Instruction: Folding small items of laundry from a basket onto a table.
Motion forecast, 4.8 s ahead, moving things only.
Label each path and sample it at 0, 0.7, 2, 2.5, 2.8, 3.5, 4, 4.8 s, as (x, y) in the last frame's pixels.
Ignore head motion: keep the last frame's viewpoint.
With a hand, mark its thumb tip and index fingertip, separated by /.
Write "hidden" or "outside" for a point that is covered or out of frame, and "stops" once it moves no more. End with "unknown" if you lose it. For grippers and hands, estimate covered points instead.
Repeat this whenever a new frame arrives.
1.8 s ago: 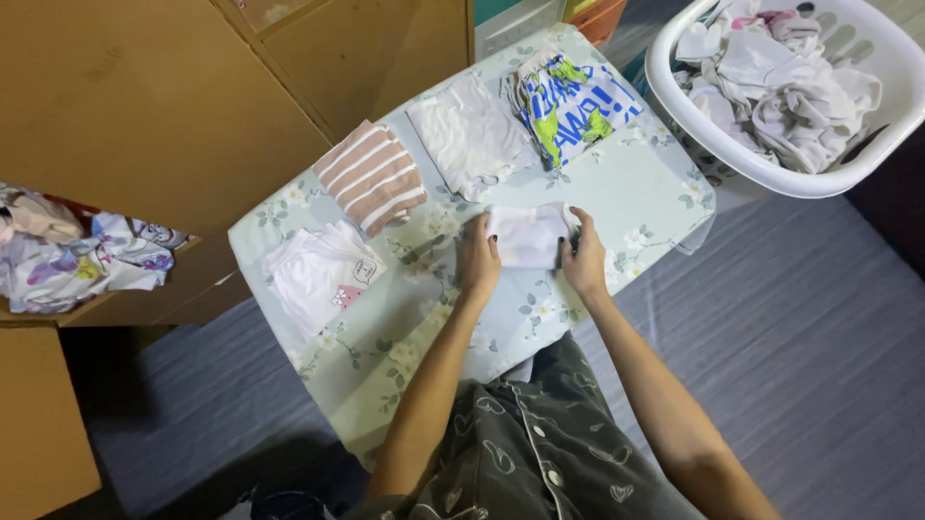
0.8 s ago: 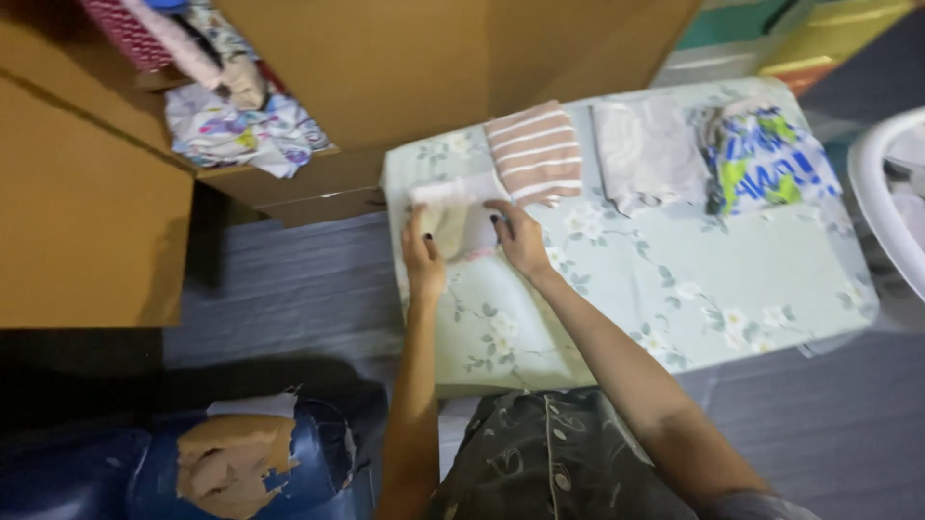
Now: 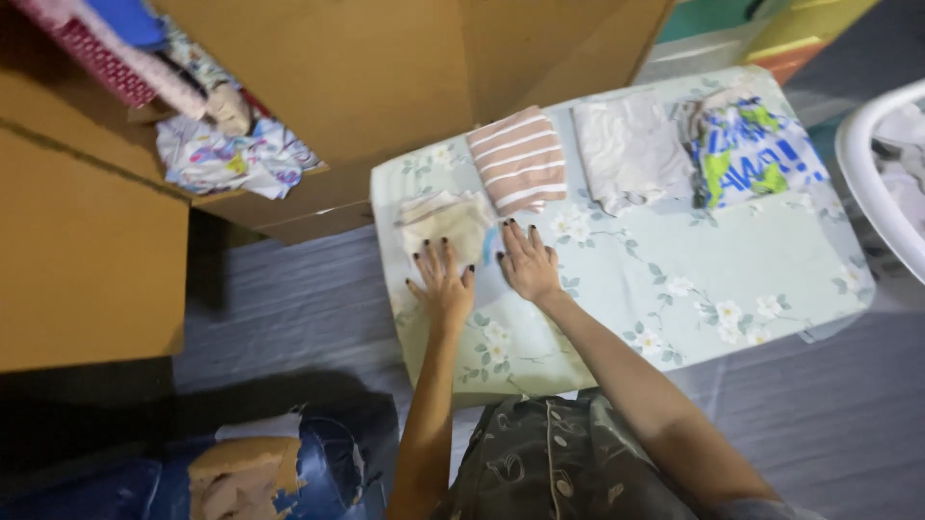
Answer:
white undershirt with small print: hidden hidden outside outside outside (845, 189) (756, 198) (825, 158)
left hand: (470, 271)/(447, 241) (827, 268)/(859, 233) (895, 267)/(912, 245) outside outside (786, 145)/(797, 133) (718, 45)/(756, 35) (650, 8)/outside
right hand: (504, 255)/(503, 225) (834, 292)/(848, 269) outside outside outside outside (859, 252)/(882, 208) outside

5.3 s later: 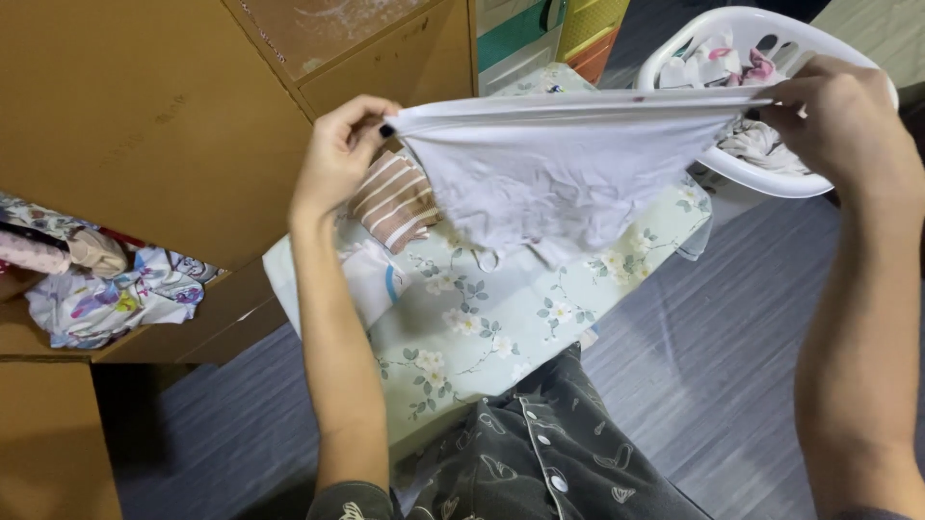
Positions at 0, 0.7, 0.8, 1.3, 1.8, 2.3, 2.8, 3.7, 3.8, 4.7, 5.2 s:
white undershirt with small print: (552, 170) (568, 202) (539, 182) (491, 287) (526, 192) (533, 192) (542, 231) (557, 282) (559, 264) (536, 276) (541, 254)
left hand: (383, 131)/(398, 117) (381, 167)/(382, 157) (377, 138)/(371, 116) (393, 265)/(395, 260) (423, 175)/(433, 173) (425, 172)/(417, 162) (441, 206)/(436, 174) (536, 246)/(539, 240) (532, 235)/(525, 231) (501, 296)/(524, 281) (496, 255)/(500, 253)
right hand: (765, 112)/(757, 92) (765, 158)/(793, 119) (753, 103)/(736, 81) (576, 248)/(578, 255) (614, 187)/(612, 175) (633, 179)/(637, 161) (656, 203)/(663, 181) (589, 238)/(584, 216) (591, 236)/(600, 203) (566, 297)/(552, 278) (582, 256)/(579, 266)

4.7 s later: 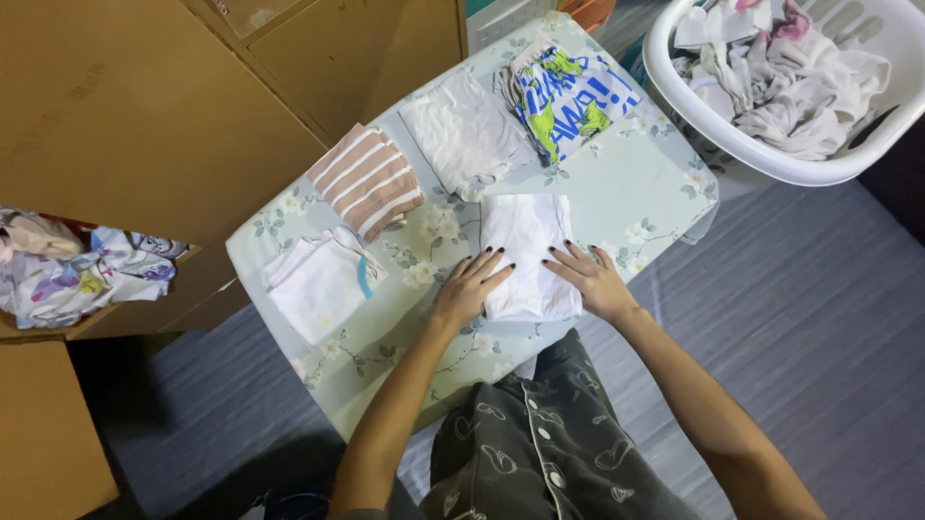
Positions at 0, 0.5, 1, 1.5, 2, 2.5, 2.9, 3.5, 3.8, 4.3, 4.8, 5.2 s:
white undershirt with small print: (528, 257) (535, 233) (531, 240) (530, 236) (539, 236) (386, 240) (331, 273) (324, 282) (309, 284) stops
white tank top: hidden hidden hidden hidden hidden hidden hidden hidden hidden hidden (752, 123) (731, 132)
left hand: (489, 281)/(514, 266) (485, 238)/(489, 235) (489, 247)/(479, 242) (527, 252)/(520, 221) (517, 262)/(493, 246) (346, 296)/(317, 283) (292, 321)/(273, 306) (365, 297)/(336, 278) (505, 257)/(504, 225) (671, 199)/(690, 166) (710, 172)/(725, 136) (707, 146)/(702, 125)
right hand: (559, 284)/(545, 262) (578, 237)/(575, 246) (580, 246)/(588, 228) (538, 259)/(537, 225) (570, 254)/(582, 238) (411, 243)/(416, 221) (356, 269)/(335, 252) (445, 272)/(432, 248) (555, 259)/(552, 239) (699, 221)/(697, 201) (751, 145)/(771, 122) (728, 140)/(737, 134)

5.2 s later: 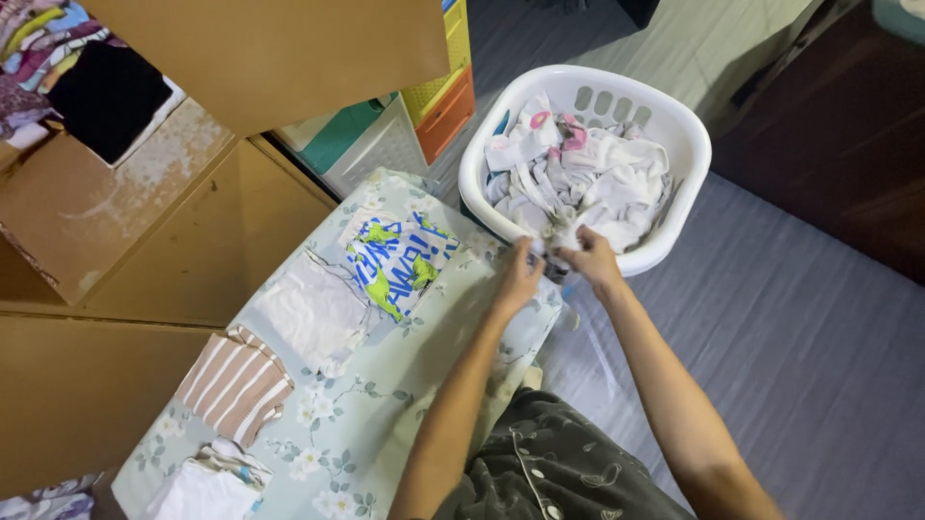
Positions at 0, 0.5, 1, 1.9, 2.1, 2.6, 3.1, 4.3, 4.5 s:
white tank top: (561, 238) (460, 321) (387, 466) (343, 464) (348, 448) (344, 468) outside (369, 437) (402, 426)
left hand: (542, 257)/(534, 237) (425, 311)/(427, 299) (360, 434)/(361, 428) (220, 435)/(216, 442) (240, 457)/(228, 441) (261, 459)/(265, 454) outside (240, 429)/(238, 389) (325, 435)/(327, 427)
right hand: (557, 249)/(565, 239) (468, 341)/(464, 328) (404, 445)/(384, 431) (410, 461)/(441, 448) (418, 424)/(435, 375) (390, 413)/(399, 417) outside/(298, 420) (442, 359)/(442, 344) (471, 399)/(474, 391)

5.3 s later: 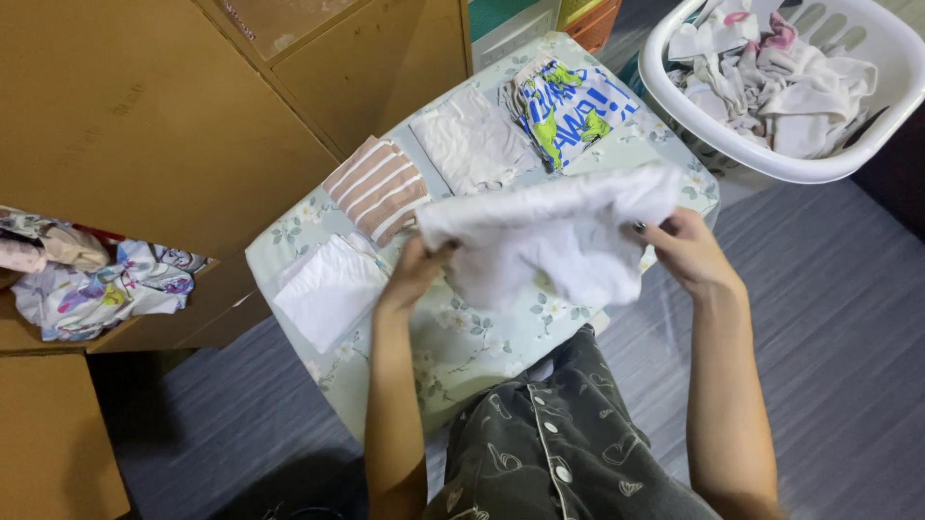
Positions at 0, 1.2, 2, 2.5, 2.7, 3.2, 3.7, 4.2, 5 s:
white tank top: (546, 234) (551, 237) (551, 273) (531, 278) (533, 284) (531, 249) (526, 245) (527, 245) (465, 298)
left hand: (461, 245)/(462, 230) (404, 221)/(414, 215) (515, 235)/(516, 228) (499, 316)/(507, 303) (499, 331)/(508, 315) (488, 249)/(484, 223) (489, 255)/(479, 224) (520, 269)/(519, 240) (453, 321)/(437, 321)
right hand: (633, 226)/(628, 212) (694, 206)/(688, 189) (597, 235)/(589, 219) (578, 318)/(568, 300) (575, 319)/(572, 305) (567, 242)/(571, 218) (564, 230)/(564, 210) (534, 265)/(539, 231) (492, 287)/(499, 274)

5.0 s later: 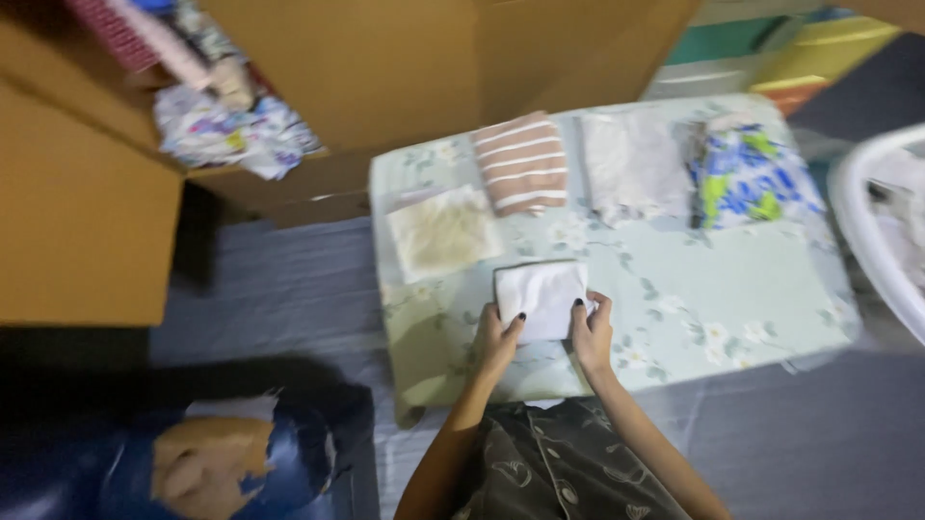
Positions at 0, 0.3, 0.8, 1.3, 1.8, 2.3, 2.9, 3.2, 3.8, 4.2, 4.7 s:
white tank top: (542, 300) (454, 242) (430, 227) (422, 178) (434, 220) (434, 225) (428, 229) (428, 229) (428, 229) hidden hidden
left hand: (528, 315)/(510, 308) (423, 262)/(405, 249) (406, 247)/(390, 245) (391, 217)/(370, 207) (427, 244)/(414, 211) (441, 256)/(429, 225) (586, 324)/(590, 285) (644, 347)/(661, 322) (772, 318)/(794, 305) (906, 227)/outside (902, 240)/outside
right hand: (579, 304)/(589, 296) (497, 238)/(510, 213) (464, 224)/(460, 207) (460, 185)/(457, 161) (453, 232)/(444, 196) (476, 261)/(469, 224) (585, 310)/(592, 281) (652, 357)/(657, 332) (782, 356)/(780, 336) outside outside

